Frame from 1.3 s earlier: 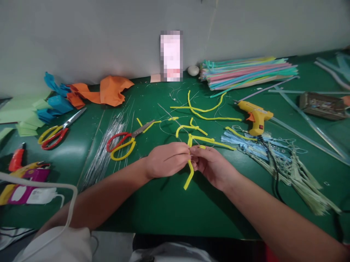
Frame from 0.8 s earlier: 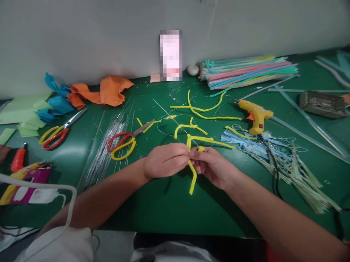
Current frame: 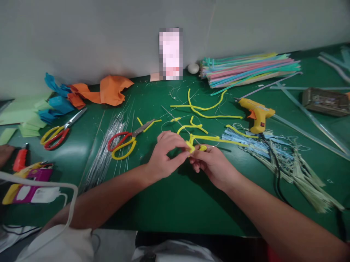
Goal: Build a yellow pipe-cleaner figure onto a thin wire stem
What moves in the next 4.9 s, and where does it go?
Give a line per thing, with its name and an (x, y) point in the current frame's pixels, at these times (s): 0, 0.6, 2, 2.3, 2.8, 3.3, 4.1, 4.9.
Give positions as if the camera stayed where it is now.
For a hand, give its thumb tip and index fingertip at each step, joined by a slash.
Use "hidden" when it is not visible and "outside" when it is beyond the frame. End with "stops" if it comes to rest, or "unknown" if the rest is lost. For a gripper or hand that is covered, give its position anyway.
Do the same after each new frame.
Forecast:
yellow pipe-cleaner and wire figure: (190, 131) (189, 132) (185, 129) (185, 129) (189, 126) (198, 119) (199, 117) (193, 121)
scissors with red and yellow handles: (132, 135) (132, 135) (132, 135) (132, 135) (132, 135) (131, 137) (164, 151) (166, 155)
left hand: (189, 151)/(189, 151) (190, 149)/(187, 153) (189, 148)/(187, 152) (188, 148)/(187, 151) (163, 131)/(164, 126) (126, 148)/(124, 142) (157, 158)/(158, 141) (165, 162)/(161, 155)
right hand: (188, 154)/(193, 158) (187, 154)/(192, 159) (186, 156)/(192, 157) (185, 155)/(188, 156) (191, 150)/(194, 152) (197, 146)/(198, 148) (199, 144)/(202, 147) (194, 148)/(195, 153)

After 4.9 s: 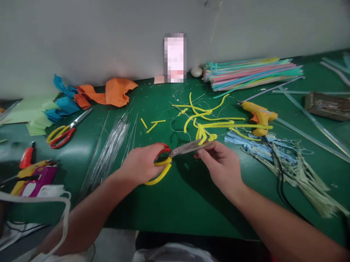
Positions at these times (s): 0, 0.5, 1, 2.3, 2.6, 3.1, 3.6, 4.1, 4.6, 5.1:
yellow pipe-cleaner and wire figure: (197, 123) (197, 123) (195, 123) (193, 124) (194, 123) (195, 123) (201, 118) (194, 114) (174, 121) (179, 126)
scissors with red and yellow handles: (170, 155) (169, 156) (167, 157) (166, 158) (164, 153) (145, 133) stops
left hand: (169, 162)/(164, 155) (166, 162)/(161, 156) (162, 162)/(158, 159) (159, 162)/(157, 162) (159, 157)/(156, 153) (144, 140)/(136, 137) unknown
right hand: (198, 149)/(199, 154) (199, 150)/(200, 155) (198, 149)/(199, 154) (195, 149)/(198, 154) (195, 147)/(195, 150) (200, 144)/(203, 148) (206, 140)/(207, 143) (203, 147)/(206, 150) (192, 151)/(191, 149) (222, 129)/(215, 129)

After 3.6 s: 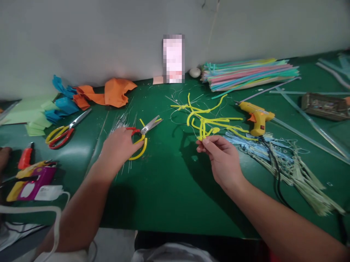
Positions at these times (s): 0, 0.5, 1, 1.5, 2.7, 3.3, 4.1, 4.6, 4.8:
yellow pipe-cleaner and wire figure: (199, 118) (192, 114) (173, 121) (178, 127) stops
right hand: (204, 140)/(205, 143) (201, 147)/(204, 150) (190, 151)/(189, 149) (220, 129)/(213, 129) (213, 137)/(214, 130) (211, 133)/(204, 138) (212, 134)/(210, 136) (214, 134)/(212, 138) (211, 136)/(206, 139)

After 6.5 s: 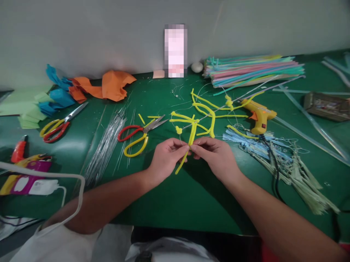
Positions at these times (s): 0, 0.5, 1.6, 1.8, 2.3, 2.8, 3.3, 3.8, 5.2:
yellow pipe-cleaner and wire figure: (202, 118) (204, 117) (203, 117) (203, 118) (202, 117) (199, 118) (189, 120) (183, 116) (217, 104)
left hand: (190, 146)/(187, 148) (189, 147)/(188, 147) (195, 154)/(190, 146) (195, 156)/(189, 148) (193, 154)/(189, 149) (190, 151)/(185, 151) (190, 146)/(188, 144) (191, 142)/(190, 140) unknown
right hand: (188, 147)/(192, 149) (189, 146)/(192, 147) (192, 146)/(194, 148) (192, 147)/(193, 149) (192, 149)/(192, 151) (190, 149)/(190, 152) (186, 153)/(188, 154) (189, 148)/(190, 149) (210, 132)/(210, 134)

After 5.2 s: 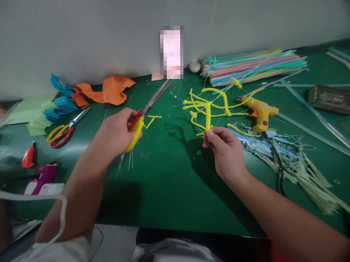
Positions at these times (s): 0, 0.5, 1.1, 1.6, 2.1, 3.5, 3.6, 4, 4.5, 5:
yellow pipe-cleaner and wire figure: (213, 103) (213, 102) (212, 102) (203, 106) (200, 110) (195, 115) (196, 115) (196, 113) (197, 105) (184, 106)
scissors with red and yellow handles: hidden (173, 137) (172, 135) (175, 138) (178, 142) (178, 149) (178, 148) (146, 114) (146, 120) (144, 119)
right hand: (207, 132)/(208, 134) (207, 133)/(208, 133) (211, 130)/(212, 132) (207, 133)/(208, 135) (206, 135)/(206, 135) (202, 141)/(205, 144) (202, 142)/(205, 143) (206, 135)/(208, 139) (206, 135)/(208, 137) (194, 142)/(195, 142)

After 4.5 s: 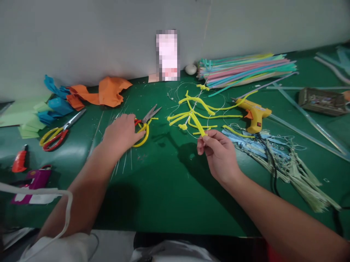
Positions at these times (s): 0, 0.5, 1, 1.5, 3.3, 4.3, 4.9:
yellow pipe-cleaner and wire figure: (194, 108) (181, 108) (184, 111) (184, 111) (193, 139) (193, 143) (196, 142)
long yellow pipe cleaner: (207, 117) (207, 117) (207, 117) (207, 117) (202, 116) (112, 86) (141, 111)
left hand: (149, 131)/(139, 123) (175, 134)/(179, 128) (168, 131)/(170, 126) (164, 128)/(165, 131) (197, 115)/(198, 118) (124, 91)/(128, 100) (155, 121)/(155, 112)
right hand: (203, 137)/(204, 139) (191, 144)/(192, 144) (193, 141)/(196, 144) (196, 138)/(197, 141) (219, 130)/(207, 132) (218, 129)/(206, 133) (219, 127)/(209, 135)

